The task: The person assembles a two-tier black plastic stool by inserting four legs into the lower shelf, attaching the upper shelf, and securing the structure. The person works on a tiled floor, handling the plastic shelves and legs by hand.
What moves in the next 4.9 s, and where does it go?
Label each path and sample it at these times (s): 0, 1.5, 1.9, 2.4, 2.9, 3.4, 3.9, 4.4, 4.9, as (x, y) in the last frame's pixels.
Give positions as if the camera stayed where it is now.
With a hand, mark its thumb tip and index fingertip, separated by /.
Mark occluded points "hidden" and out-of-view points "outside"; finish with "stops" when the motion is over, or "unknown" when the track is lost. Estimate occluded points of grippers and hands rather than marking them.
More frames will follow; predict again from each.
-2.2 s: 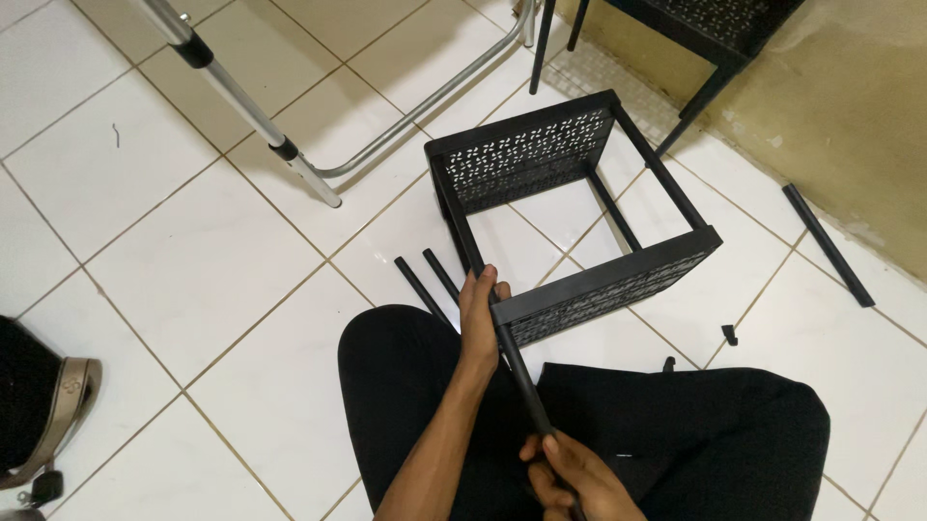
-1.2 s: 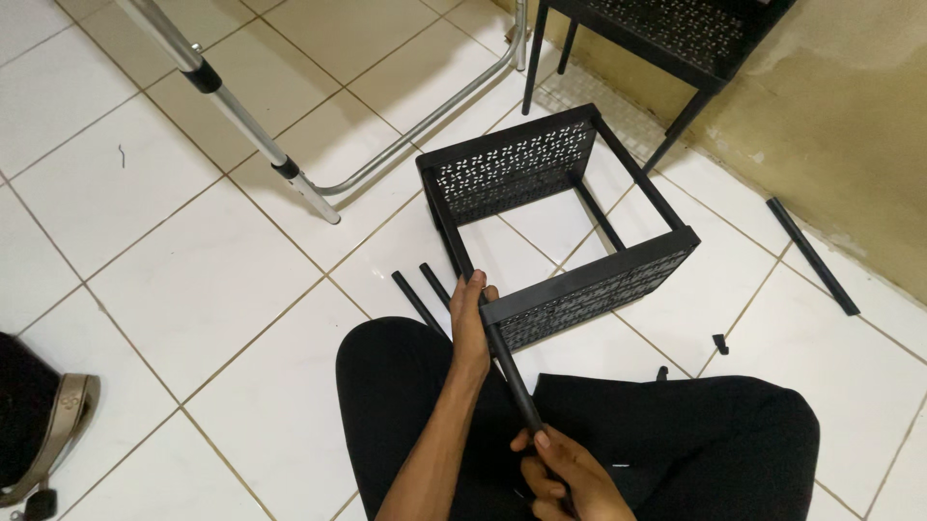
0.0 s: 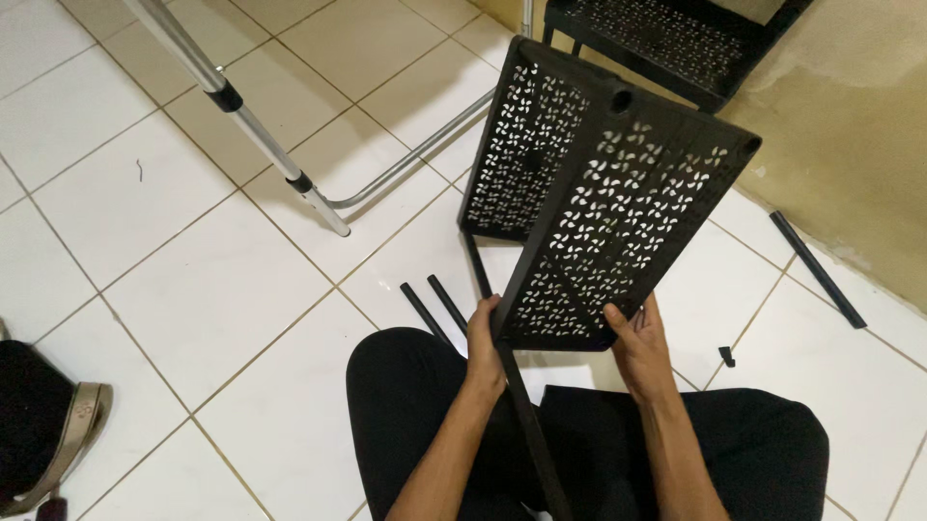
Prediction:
black two-tier plastic shelf frame: (587, 195) (571, 196) (564, 198) (555, 193) (553, 186) (514, 195) (534, 199) (528, 194) (510, 178)
black plastic leg tube: (533, 431) (521, 427) (502, 432) (498, 429) (500, 428) (517, 448) (524, 457) (526, 454) (566, 411)
black plastic leg tube: (450, 307) (606, 387) (623, 399) (630, 398) (639, 391) (638, 387) (629, 381) (633, 380) (647, 335)
left hand: (490, 300)/(510, 307) (509, 284)/(520, 295) (499, 278)/(510, 290) (493, 277)/(505, 285) (492, 278)/(506, 281) (490, 287)/(484, 317) (519, 301)/(491, 333) (506, 292)/(493, 322) (519, 261)/(511, 257)
right hand: (604, 307)/(617, 271) (627, 429)/(618, 432) (632, 461)/(628, 442) (637, 466)/(633, 442) (645, 461)/(640, 439) (638, 451)/(638, 428) (623, 438)/(625, 411) (634, 430)/(630, 414) (665, 388)/(656, 372)

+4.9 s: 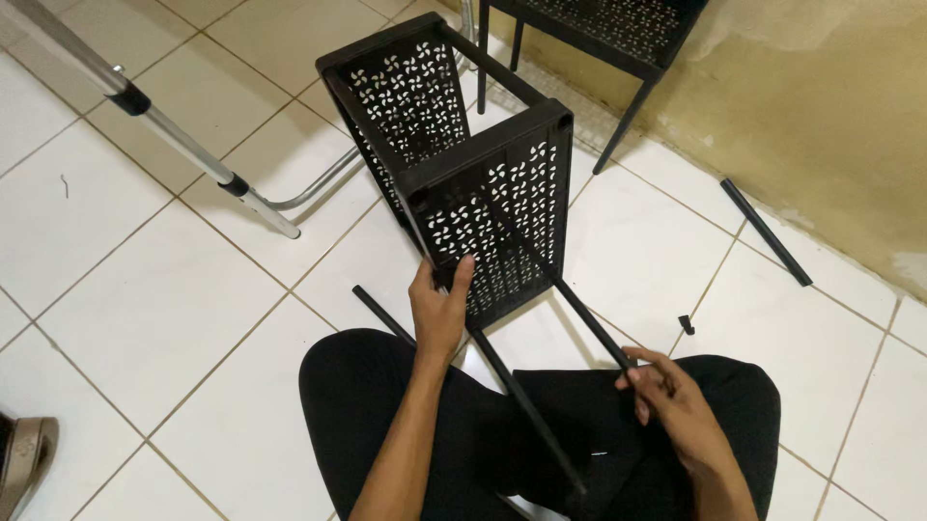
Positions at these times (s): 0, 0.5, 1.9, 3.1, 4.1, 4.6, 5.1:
black two-tier plastic shelf frame: (452, 171) (451, 100) (463, 140) (451, 136) (417, 143) (416, 147) (434, 160)
black plastic leg tube: (527, 408) (534, 319) (538, 324) (544, 323) (538, 335) (537, 331) (550, 328)
black plastic leg tube: (595, 329) (567, 257) (593, 266) (574, 259) (565, 257) (560, 250) (573, 256)
left hand: (468, 258)/(463, 253) (509, 232)/(493, 232) (502, 245)/(494, 238) (470, 260)/(466, 239) (490, 273)/(499, 260) (489, 243)/(498, 230) (401, 251)/(393, 239)
right hand: (632, 371)/(624, 354) (587, 282)/(593, 275) (547, 327)/(554, 308) (602, 285)/(603, 272) (590, 275)/(590, 274) (585, 268)/(587, 258) (599, 288)/(601, 265)

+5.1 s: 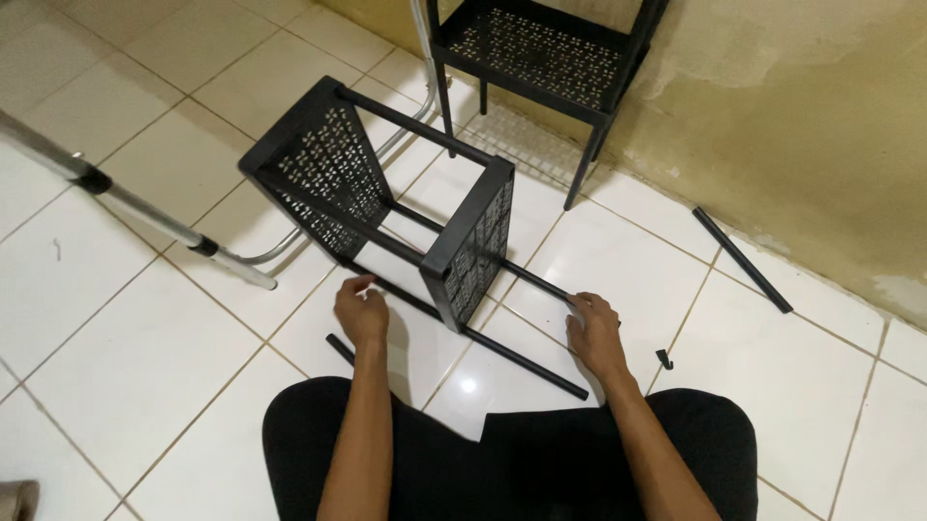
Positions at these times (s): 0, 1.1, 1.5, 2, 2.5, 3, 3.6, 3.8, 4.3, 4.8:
black two-tier plastic shelf frame: (388, 203) (388, 203) (388, 203) (399, 199) (387, 228) (381, 218) (389, 205) (384, 201) stops
black plastic leg tube: (524, 362) (524, 362) (524, 362) (538, 362) (537, 370) (544, 354) stops
black plastic leg tube: (545, 287) (556, 293) (556, 293) (573, 297) (573, 303) (559, 281) (565, 279) stops
black plastic leg tube: (342, 350) (385, 409) (392, 359) (524, 360) (555, 345) (620, 311) (657, 269) (657, 280) (654, 285) (631, 298)
left hand: (378, 289)/(371, 277) (380, 290)/(373, 279) (322, 288)/(325, 283) (485, 278)/(483, 272) (489, 308)/(484, 305) (485, 287)/(478, 279) (476, 293)/(469, 284) stops
right hand: (570, 318)/(571, 295) (418, 420)/(407, 393) (424, 382)/(427, 366) (549, 408)/(549, 388) (571, 403)/(573, 386) (619, 359)/(641, 356) (670, 331)/(676, 321) (660, 332)/(677, 329) (655, 350)/(671, 344) (660, 362)/(664, 349)

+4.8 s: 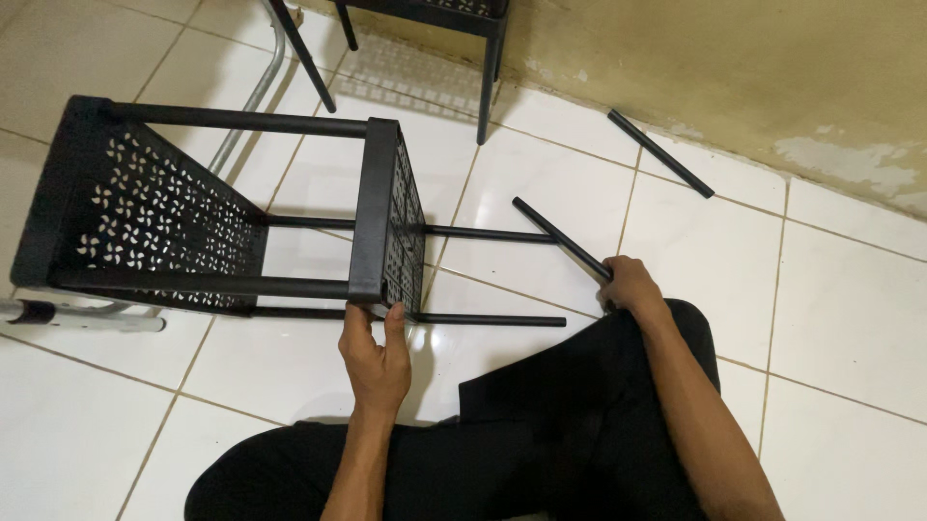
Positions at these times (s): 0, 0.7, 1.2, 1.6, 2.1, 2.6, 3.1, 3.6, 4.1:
black two-tier plastic shelf frame: (243, 213) (265, 236) (304, 241) (321, 239) (315, 244) (313, 238) (310, 242) (325, 236) (324, 237)
black plastic leg tube: (492, 320) (507, 322) (510, 332) (506, 339) (508, 339) (513, 335) (503, 339) stops
black plastic leg tube: (492, 234) (505, 237) (523, 252) (533, 259) stops
black plastic leg tube: (563, 240) (590, 135) (534, 250) (559, 348) (564, 334) (590, 327) (576, 326) (551, 323) (571, 323)
left hand: (399, 307)/(390, 290) (422, 321)/(410, 322) (450, 330)/(440, 328) (429, 331)/(433, 317) (401, 310)/(454, 307) (401, 307)/(457, 290) (376, 313)/(433, 310) (259, 275)/(291, 326) (263, 274)/(293, 325)
right hand: (603, 294)/(605, 280) (573, 197)/(588, 216) (583, 301)/(575, 301) (615, 387)/(597, 367) (633, 359)/(621, 335) (636, 344)/(635, 317) (615, 345)/(614, 321) (560, 345)/(583, 326) (473, 341)/(503, 320)

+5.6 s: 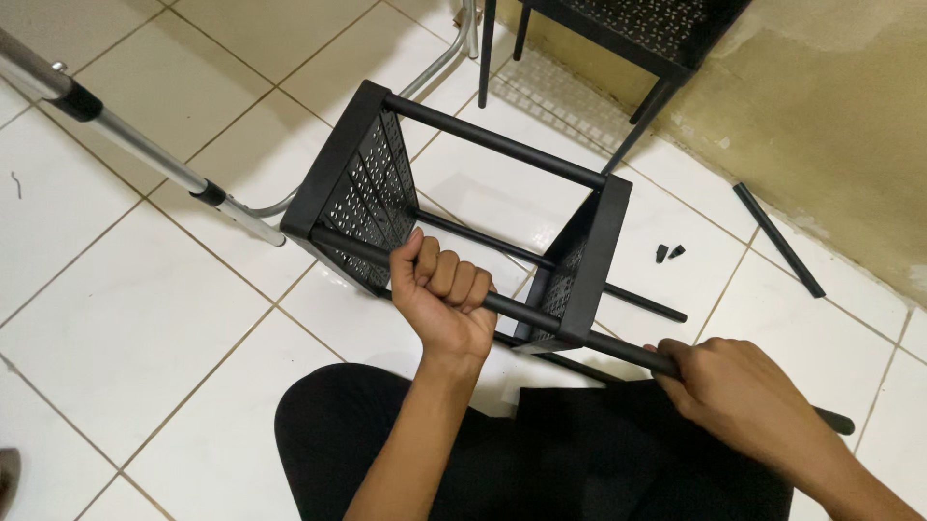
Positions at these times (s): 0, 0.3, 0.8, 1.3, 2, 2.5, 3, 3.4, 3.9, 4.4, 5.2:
black two-tier plastic shelf frame: (463, 220) (461, 220) (474, 226) (465, 236) (449, 221) (451, 172) (418, 170) (412, 157) (451, 133) (484, 139) (421, 73)
black plastic leg tube: (582, 369) (582, 368) (587, 385) (599, 402) (600, 395) (572, 366) (557, 348) hidden hidden hidden (487, 389)
black plastic leg tube: (645, 304) (644, 302) (655, 317) (659, 333) (646, 322) (636, 303) (616, 283) (609, 275) (588, 311) (582, 342) hidden
black plastic leg tube: (717, 381) (715, 377) (729, 388) (700, 378) (692, 357) (610, 340) (547, 361) (557, 337) (506, 335) (492, 353) (592, 356)
black plastic leg tube: (779, 240) (779, 240) (779, 240) (779, 240) (779, 240) (779, 240) (776, 235) (752, 239) (692, 258) (600, 314) (637, 303)
left hand: (413, 233)/(419, 285) (459, 246)/(463, 299) (509, 267)/(519, 300) (511, 294)/(534, 299) (562, 318)/(556, 308) (518, 284)/(507, 255) (495, 278)/(471, 267) (496, 270)/(484, 262) (482, 253)/(473, 247) (496, 257)/(472, 232) (474, 265)/(471, 239)
right hand: (656, 377)/(663, 367) (609, 354)/(619, 346) (597, 358)/(611, 324) (715, 408)/(735, 391) (728, 422)/(776, 398) (723, 312)/(747, 292) (768, 282)/(807, 266) (753, 284)/(768, 279) (703, 313)/(697, 310) (623, 365)/(629, 359) (638, 358)/(635, 367)

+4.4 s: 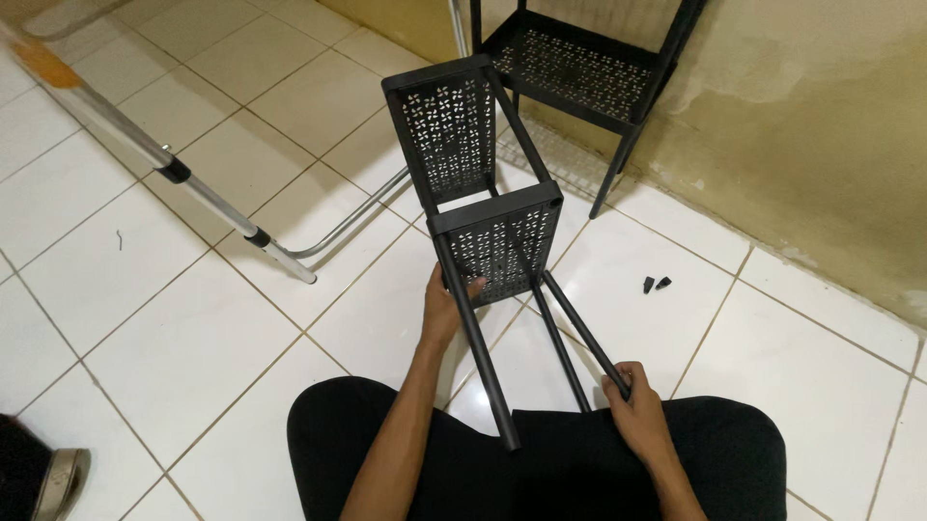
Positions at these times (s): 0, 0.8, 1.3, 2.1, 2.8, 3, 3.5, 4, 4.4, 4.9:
black two-tier plastic shelf frame: (472, 185) (410, 138) (445, 132) (483, 163) (467, 163) (457, 168) (502, 209) (459, 201) (456, 203) (447, 231)
black plastic leg tube: hidden (464, 373) (382, 281) (387, 287) (397, 267) (390, 259) hidden hidden hidden hidden
black plastic leg tube: (484, 362) (549, 346) (548, 344) (546, 352) (506, 425) (494, 416) (465, 392) (435, 368) (437, 371) (446, 366)
black plastic leg tube: (587, 334) (618, 323) (620, 324) (614, 343) (612, 334) (600, 331) (547, 348) (565, 356) (548, 364) (546, 361)
left hand: (484, 278)/(467, 260) (454, 274)/(449, 253) (469, 284)/(481, 280) (513, 324)/(503, 296) (550, 324)/(539, 320) (501, 324)/(494, 328) (440, 320)/(445, 328) (418, 311)/(415, 331) (423, 308)/(415, 337) (424, 308)/(424, 333)
right hand: (607, 378)/(615, 376) (619, 371)/(620, 382) (618, 369)/(619, 381) (614, 372)/(619, 382) (617, 369)/(612, 371) (611, 375)/(604, 364) (531, 364)/(529, 359) (543, 375)/(541, 374) (538, 381)/(532, 377) (532, 374)/(529, 372)

